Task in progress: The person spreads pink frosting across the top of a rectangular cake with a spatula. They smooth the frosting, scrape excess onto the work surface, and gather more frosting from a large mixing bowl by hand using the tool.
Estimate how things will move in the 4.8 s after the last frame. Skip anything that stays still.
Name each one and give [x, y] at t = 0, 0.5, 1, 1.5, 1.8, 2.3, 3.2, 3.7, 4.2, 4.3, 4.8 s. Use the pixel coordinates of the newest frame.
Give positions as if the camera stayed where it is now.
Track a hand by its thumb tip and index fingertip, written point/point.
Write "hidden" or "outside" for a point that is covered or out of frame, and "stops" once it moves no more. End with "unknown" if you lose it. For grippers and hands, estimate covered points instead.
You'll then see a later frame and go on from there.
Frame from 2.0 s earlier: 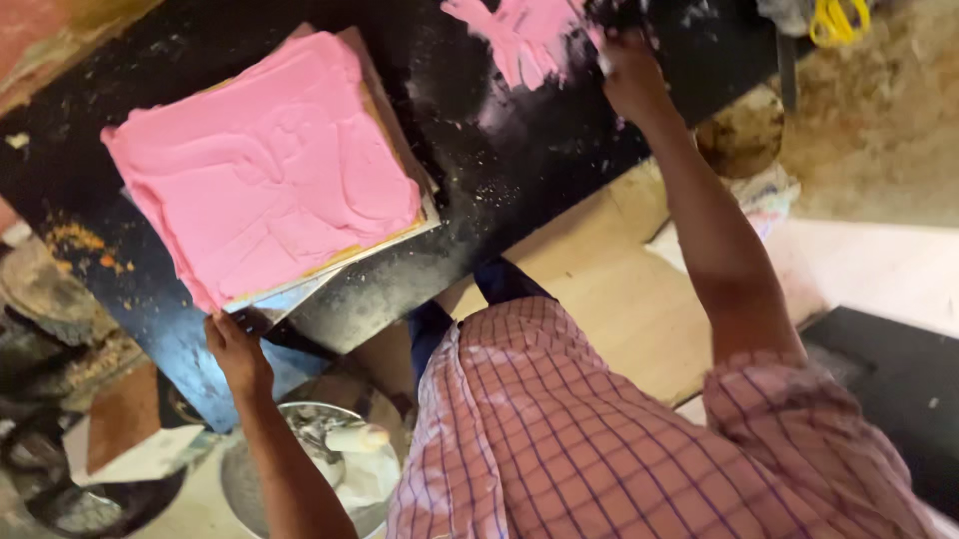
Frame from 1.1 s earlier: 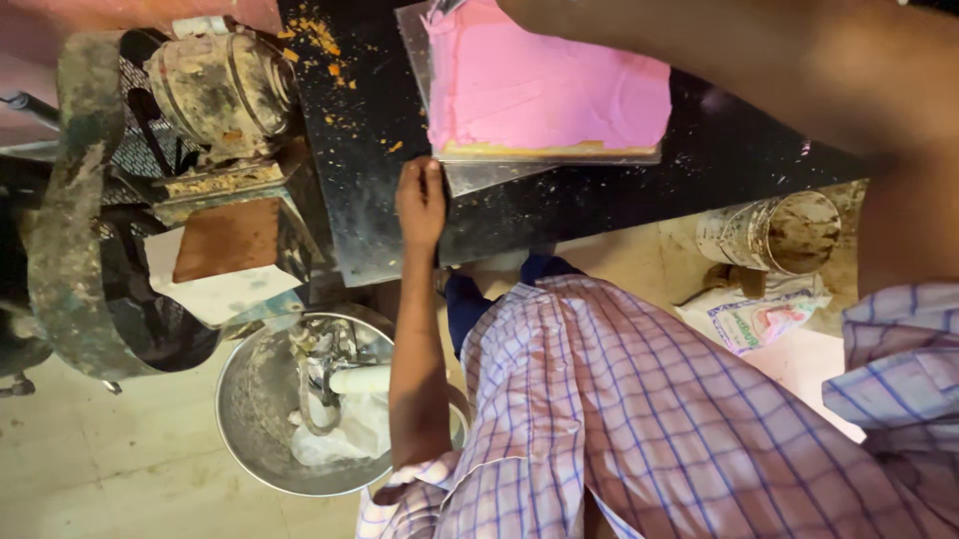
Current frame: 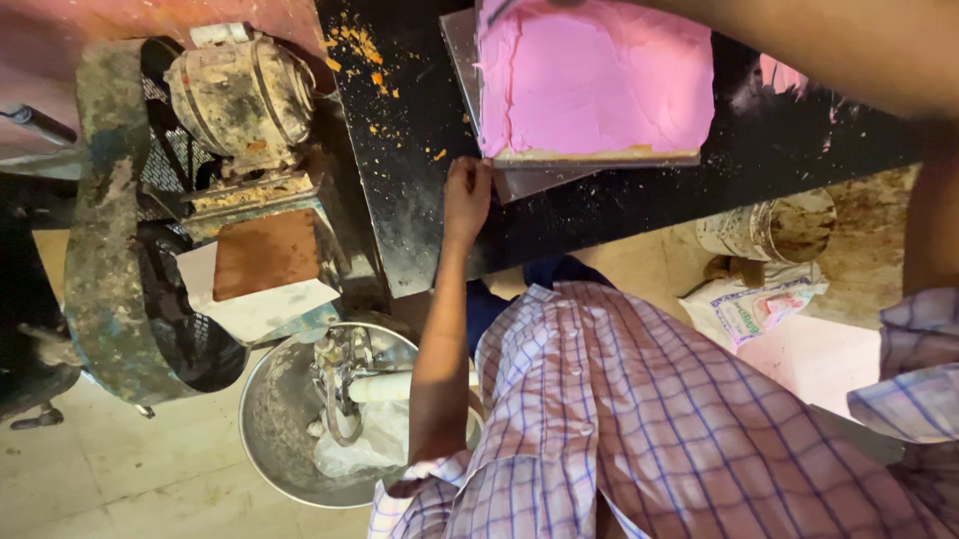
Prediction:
pink frosted cake on board: [593, 75] [598, 69] [596, 71] [599, 47] [567, 68] [562, 80] [627, 65] [601, 75] [617, 78] [600, 81] [603, 101]
long metal spatula: [498, 10] [547, 72] [557, 71] [567, 69] [627, 84] [882, 103] [935, 122] [889, 82] [861, 141] [845, 124] [602, 55]
left hand: [483, 160]/[482, 172] [479, 155]/[479, 167] [480, 160]/[483, 167] [468, 164]/[476, 164] [452, 173]/[459, 166] [468, 193]/[461, 181] [667, 178]/[653, 170] [623, 193]/[600, 181] [626, 190]/[591, 174] [594, 192]/[564, 174] [552, 175]/[539, 153]
right hand: [534, 60]/[536, 50] [574, 99]/[565, 90] [575, 59]/[551, 48] [586, 94]/[590, 84] [655, 96]/[656, 78] [875, 136]/[851, 127] [929, 146]/[940, 115] [904, 108]/[893, 86] [869, 149]/[850, 127] [857, 131]/[836, 114] [674, 55]/[651, 49]

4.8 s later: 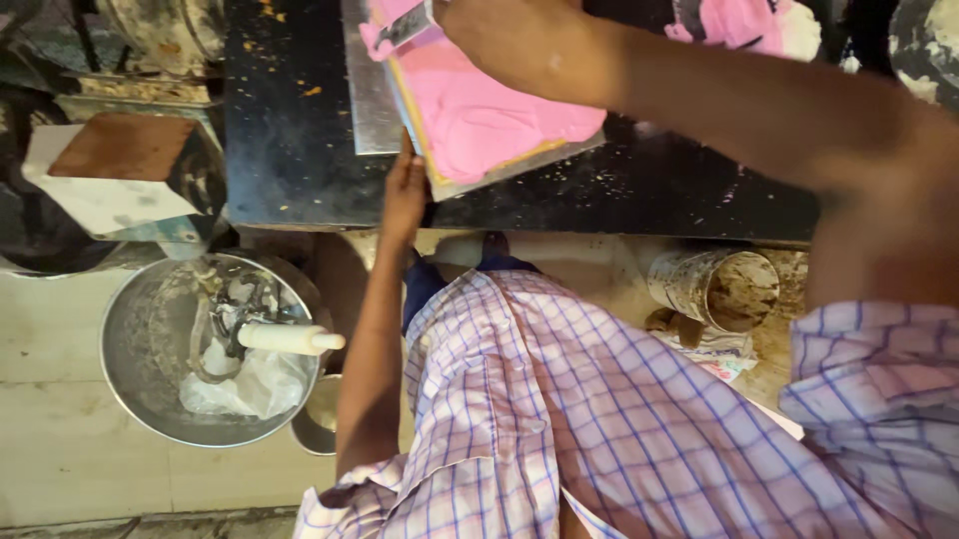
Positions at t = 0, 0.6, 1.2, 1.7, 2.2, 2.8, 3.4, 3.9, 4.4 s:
pink frosted cake on board: [482, 87] [483, 75] [483, 68] [480, 31] [460, 43] [465, 95] [438, 89] [466, 98] [472, 48]
long metal spatula: [417, 21] [402, 13] [417, 4] [670, 107] [776, 116] [489, 86] [375, 106] [343, 40] [723, 136]
left hand: [416, 154]/[404, 127] [447, 175]/[424, 136] [445, 175]/[425, 134] [424, 183]/[401, 155] [412, 193]/[420, 180] [389, 174]/[395, 160] [410, 173]/[413, 156] [406, 183]/[413, 166] [412, 206]/[418, 197]
right hand: [501, 39]/[481, 28] [461, 38]/[460, 22] [445, 55]/[448, 45] [673, 147]/[668, 124] [779, 151]/[777, 123] [555, 99]/[525, 84] [433, 117]/[422, 102] [388, 90]/[386, 61] [719, 158]/[718, 140]

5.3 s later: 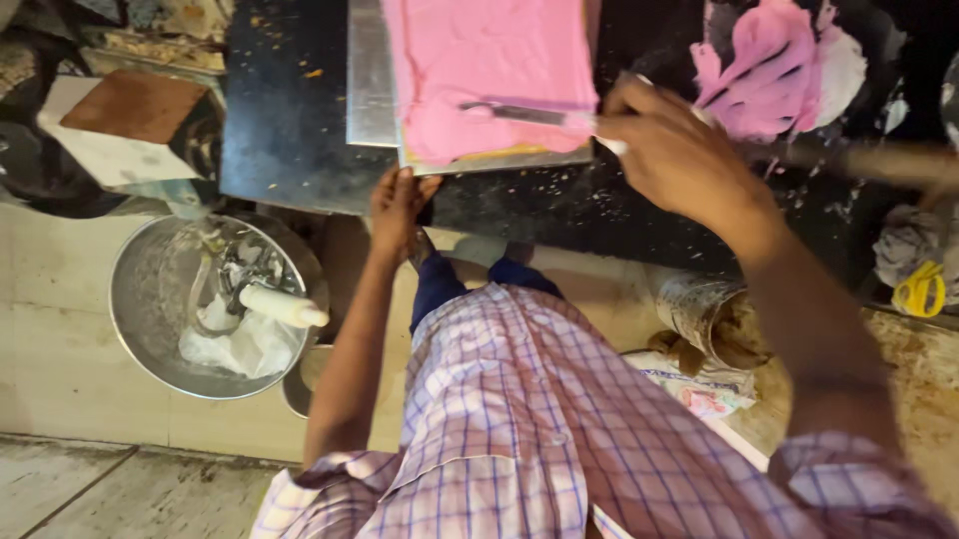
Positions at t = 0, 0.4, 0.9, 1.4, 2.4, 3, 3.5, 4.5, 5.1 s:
pink frosted cake on board: [491, 63] [499, 52] [500, 57] [495, 54] [485, 44] [482, 64] [497, 67] [522, 76] [514, 61]
long metal spatula: [614, 127] [450, 53] [439, 58] [521, 103] [777, 184] [534, 100] [485, 113] [662, 222] [763, 309]
left hand: [407, 171]/[416, 160] [410, 161]/[424, 161] [416, 159]/[431, 160] [414, 172]/[427, 173] [406, 187]/[406, 175] [410, 174]/[414, 157] [423, 170]/[427, 153] [437, 215]/[442, 199] [412, 187]/[379, 166]
right hand: [637, 153]/[599, 134] [438, 117]/[425, 79] [448, 104]/[446, 79] [475, 152]/[466, 140] [777, 198]/[771, 185] [487, 143]/[477, 123] [441, 158]/[452, 138] [658, 238]/[651, 223] [746, 332]/[789, 304]

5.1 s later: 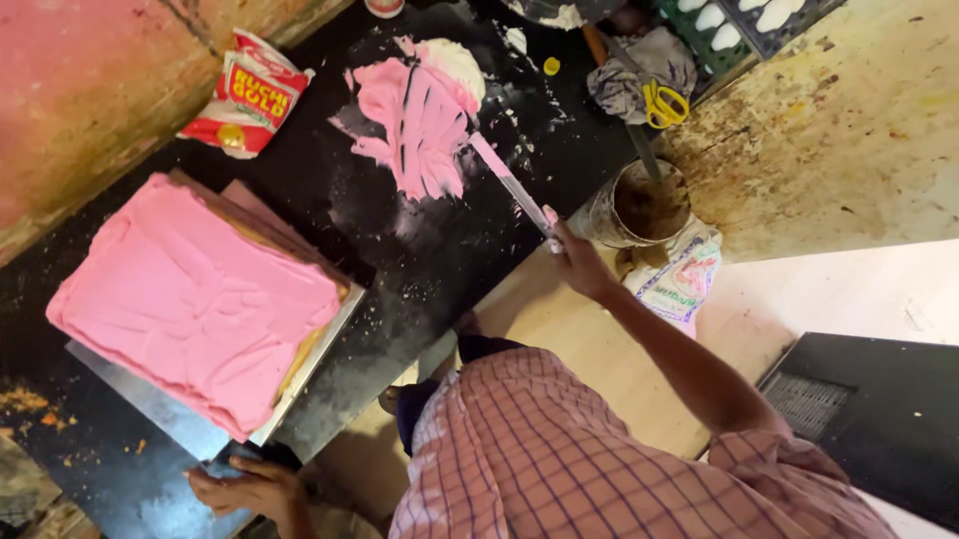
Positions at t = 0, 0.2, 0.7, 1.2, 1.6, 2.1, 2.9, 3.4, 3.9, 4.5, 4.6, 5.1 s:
long metal spatula: [545, 228] [556, 208] [531, 196] [511, 131] [491, 230] [473, 149] [475, 193] [462, 171] [449, 188] [476, 153] [472, 175] [512, 184]
left hand: [232, 457]/[193, 475] [224, 464]/[182, 479] [220, 452]/[178, 460] [222, 460]/[187, 463] [217, 459]/[183, 461] [211, 469]/[173, 473] [225, 477]/[190, 484] [229, 481]/[189, 490] [220, 469]/[183, 472] [218, 452]/[180, 460] [225, 447]/[185, 454] [247, 452]/[210, 461]
right hand: [558, 250]/[552, 207] [569, 226]/[558, 195] [534, 213]/[522, 173] [527, 144]/[513, 128] [494, 242]/[486, 208] [492, 177]/[480, 145] [491, 218]/[472, 194] [485, 204]/[474, 193] [467, 212]/[462, 205] [499, 186]/[481, 170] [500, 199]/[488, 181] [532, 196]/[516, 181]

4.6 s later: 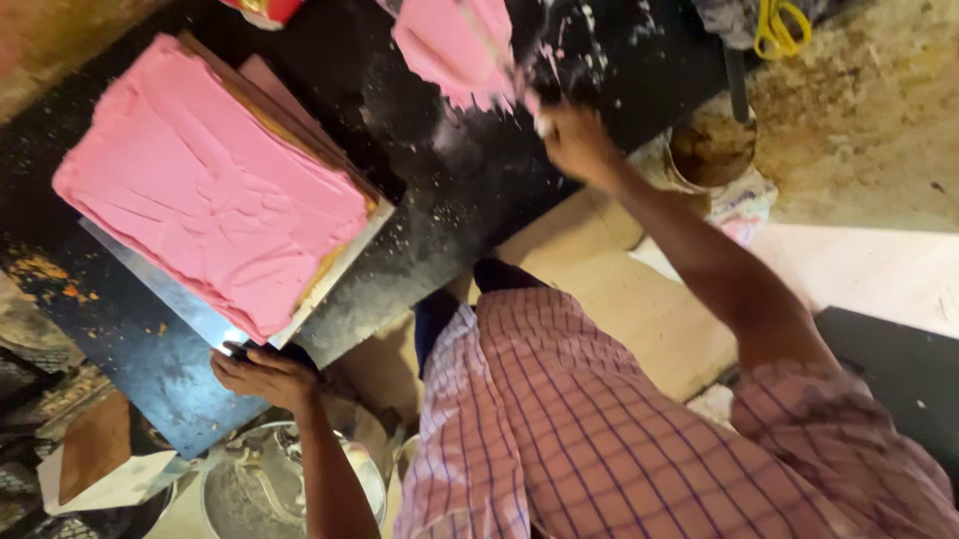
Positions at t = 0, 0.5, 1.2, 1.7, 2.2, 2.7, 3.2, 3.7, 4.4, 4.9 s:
long metal spatula: [530, 102] [572, 118] [541, 71] [501, 78] [571, 158] [597, 98] [540, 150] [579, 78] [554, 81] [511, 122]
left hand: [252, 352]/[214, 354] [274, 360]/[237, 363] [270, 362]/[233, 365] [273, 354]/[236, 357] [280, 359]/[242, 363] [458, 298]/[434, 281] [506, 232]/[500, 205] [534, 200]/[534, 182] [536, 160]/[536, 177] [473, 266]/[475, 272]
right hand: [556, 133]/[547, 111] [591, 134]/[577, 115] [573, 110]/[543, 76] [520, 99]/[508, 75] [591, 189]/[577, 155] [613, 137]/[597, 88] [561, 169]/[550, 145] [603, 120]/[583, 91] [560, 45]/[559, 38] outside

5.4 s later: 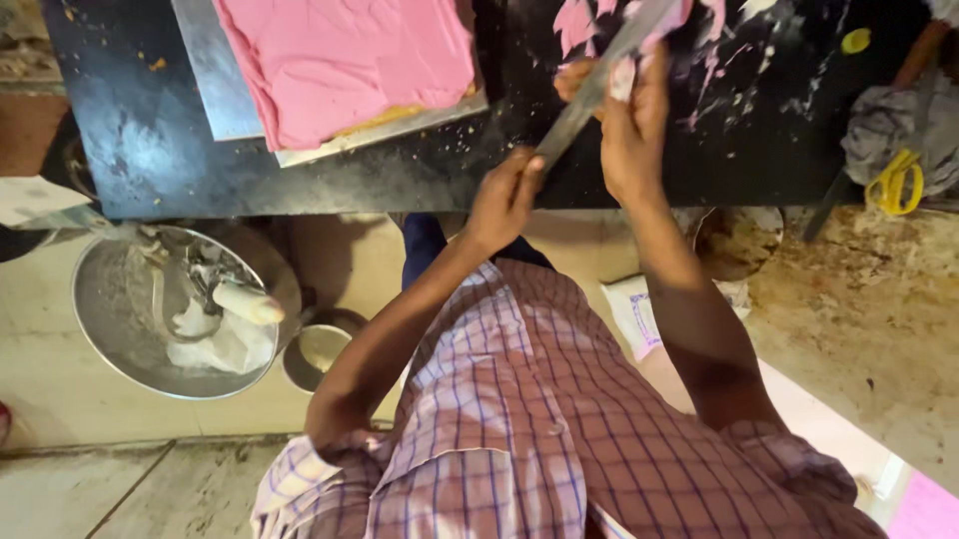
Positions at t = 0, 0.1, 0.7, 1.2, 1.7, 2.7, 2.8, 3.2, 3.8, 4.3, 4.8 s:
pink frosted cake on board: [348, 45] [348, 45] [352, 27] [355, 24] [363, 10] [323, 32] [318, 35] [297, 40] [261, 40] [273, 38] [257, 40]
long metal spatula: [596, 84] [599, 96] [674, 76] [668, 94] [762, 118] [551, 124] [478, 95] [174, 31] [111, 0] [126, 4] [99, 5]
left hand: [540, 163]/[541, 169] [543, 172]/[547, 173] [335, 153]/[352, 131] [252, 118]/[279, 115] [242, 84]/[267, 103] [296, 167]/[277, 145] [288, 164]/[272, 141] [273, 147]/[264, 124] [267, 153]/[256, 126] [281, 149]/[268, 122] [269, 145]/[253, 117]
right hand: [621, 78]/[646, 29] [613, 70]/[644, 20] [665, 79]/[686, 55] [661, 88]/[665, 79] [732, 142]/[734, 115] [562, 135]/[543, 131] [470, 104]/[462, 101] [214, 39]/[216, 36] [155, 12]/[155, 0] outside [172, 6]/[166, 1]

